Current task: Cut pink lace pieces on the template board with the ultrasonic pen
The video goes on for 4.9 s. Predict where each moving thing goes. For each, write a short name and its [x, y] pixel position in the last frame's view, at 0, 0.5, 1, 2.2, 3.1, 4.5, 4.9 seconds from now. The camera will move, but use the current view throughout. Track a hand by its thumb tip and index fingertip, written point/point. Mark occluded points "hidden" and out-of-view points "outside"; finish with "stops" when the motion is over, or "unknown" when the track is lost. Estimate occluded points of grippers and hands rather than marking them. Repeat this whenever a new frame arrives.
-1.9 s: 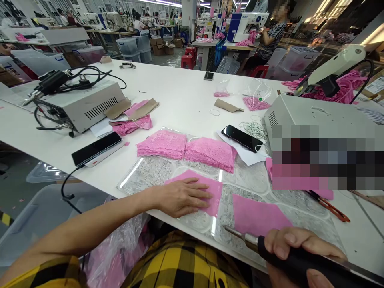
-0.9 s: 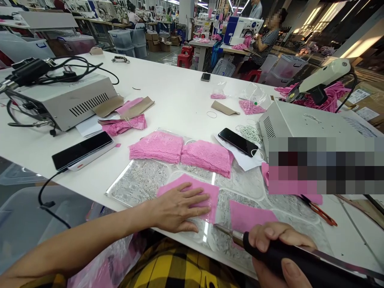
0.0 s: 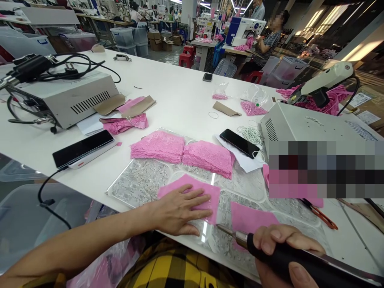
black ultrasonic cutting pen: [303, 263] [295, 258] [286, 252] [191, 200] [290, 240] [246, 219] [198, 203]
left hand: [201, 238]/[211, 213] [201, 240]/[212, 213] [191, 218]/[202, 202] [150, 190]/[167, 193] [149, 187]/[171, 192] [143, 185]/[168, 189] [149, 188]/[169, 195]
right hand: [294, 257]/[292, 250] [282, 251]/[284, 246] [287, 249]/[285, 242] [177, 193]/[183, 187] [267, 229]/[264, 215] [244, 218]/[247, 211] [188, 198]/[191, 190]

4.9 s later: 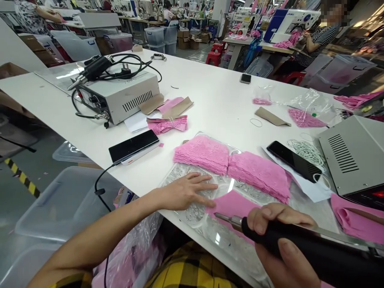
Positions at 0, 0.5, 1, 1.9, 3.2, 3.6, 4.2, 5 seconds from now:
black ultrasonic cutting pen: [309, 250] [291, 242] [292, 240] [358, 248] outside outside outside outside
left hand: [192, 194]/[213, 206] [195, 197]/[213, 207] [189, 193]/[210, 203] [194, 194]/[208, 201] [264, 234]/[275, 226] stops
right hand: [284, 235]/[284, 224] [261, 226]/[264, 219] [260, 221]/[265, 220] [322, 225]/[329, 219] outside outside outside outside

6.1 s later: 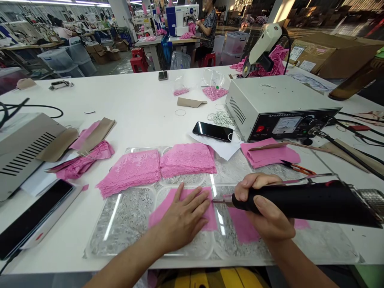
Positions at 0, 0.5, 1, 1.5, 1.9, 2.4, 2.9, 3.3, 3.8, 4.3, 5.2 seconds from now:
black ultrasonic cutting pen: [300, 202] [306, 207] [304, 217] [301, 220] [300, 219] [300, 206] [293, 209] [291, 211] [287, 212] [259, 189] [249, 184]
left hand: [206, 216]/[212, 200] [208, 220]/[213, 201] [210, 222]/[211, 202] [211, 222]/[212, 202] [211, 223]/[212, 202] [210, 224]/[211, 203] [212, 245]/[215, 228] [210, 245]/[218, 227] [215, 251]/[217, 229] [168, 216]/[177, 202] [166, 216]/[174, 202]
right hand: [257, 195]/[258, 191] [265, 201]/[264, 196] [263, 211]/[263, 203] [262, 213]/[261, 206] [257, 214]/[257, 208] [273, 201]/[268, 188] [257, 209]/[252, 201] [252, 209]/[248, 202] [252, 208]/[249, 204] [225, 181]/[226, 176] [222, 178]/[223, 174]

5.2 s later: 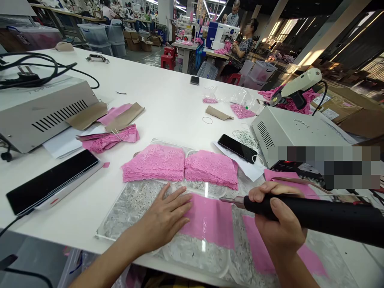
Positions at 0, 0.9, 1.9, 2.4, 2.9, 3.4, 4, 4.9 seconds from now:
black ultrasonic cutting pen: [309, 214] [282, 206] [253, 197] [263, 192] [256, 195] [253, 197] [242, 203] [226, 217]
left hand: [187, 217]/[195, 205] [185, 217]/[192, 207] [166, 242]/[176, 231] [162, 245]/[173, 233] [162, 243]/[174, 231] [162, 245]/[173, 232] [162, 246]/[173, 233] [161, 253]/[171, 242]
right hand: [271, 198]/[273, 194] [244, 194]/[248, 192] [222, 188]/[226, 186] [239, 185]/[243, 182] [226, 185]/[230, 183] [225, 189]/[230, 187] [215, 197]/[219, 196] [204, 211]/[205, 206]

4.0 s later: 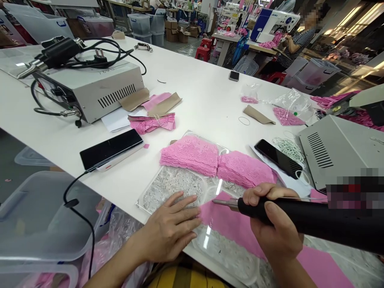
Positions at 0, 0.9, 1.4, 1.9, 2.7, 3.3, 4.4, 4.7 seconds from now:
black ultrasonic cutting pen: [309, 218] [291, 226] [291, 229] outside outside outside outside outside
left hand: [194, 230]/[205, 222] [193, 236]/[202, 229] [192, 235]/[203, 229] [188, 226]/[207, 227] outside/[298, 270] outside/[298, 268] [287, 287]/[292, 263] outside/[295, 281]
right hand: [267, 201]/[272, 201] [258, 212]/[259, 207] [252, 213]/[255, 213] outside outside outside outside outside

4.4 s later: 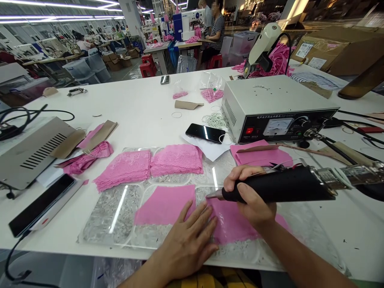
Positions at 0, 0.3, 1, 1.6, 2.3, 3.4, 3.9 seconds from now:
black ultrasonic cutting pen: [278, 187] [287, 189] [280, 195] [287, 201] [307, 192] [331, 191] [333, 193]
left hand: [214, 243]/[217, 221] [212, 254]/[215, 236] [216, 263]/[216, 240] [215, 266]/[217, 246] [216, 256]/[218, 238] [214, 225]/[215, 209] [212, 223]/[216, 208]
right hand: [239, 182]/[242, 181] [247, 185]/[249, 179] [244, 192]/[247, 189] [254, 203]/[252, 197] [267, 189]/[268, 186] [279, 182]/[282, 178] [288, 185]/[290, 180]

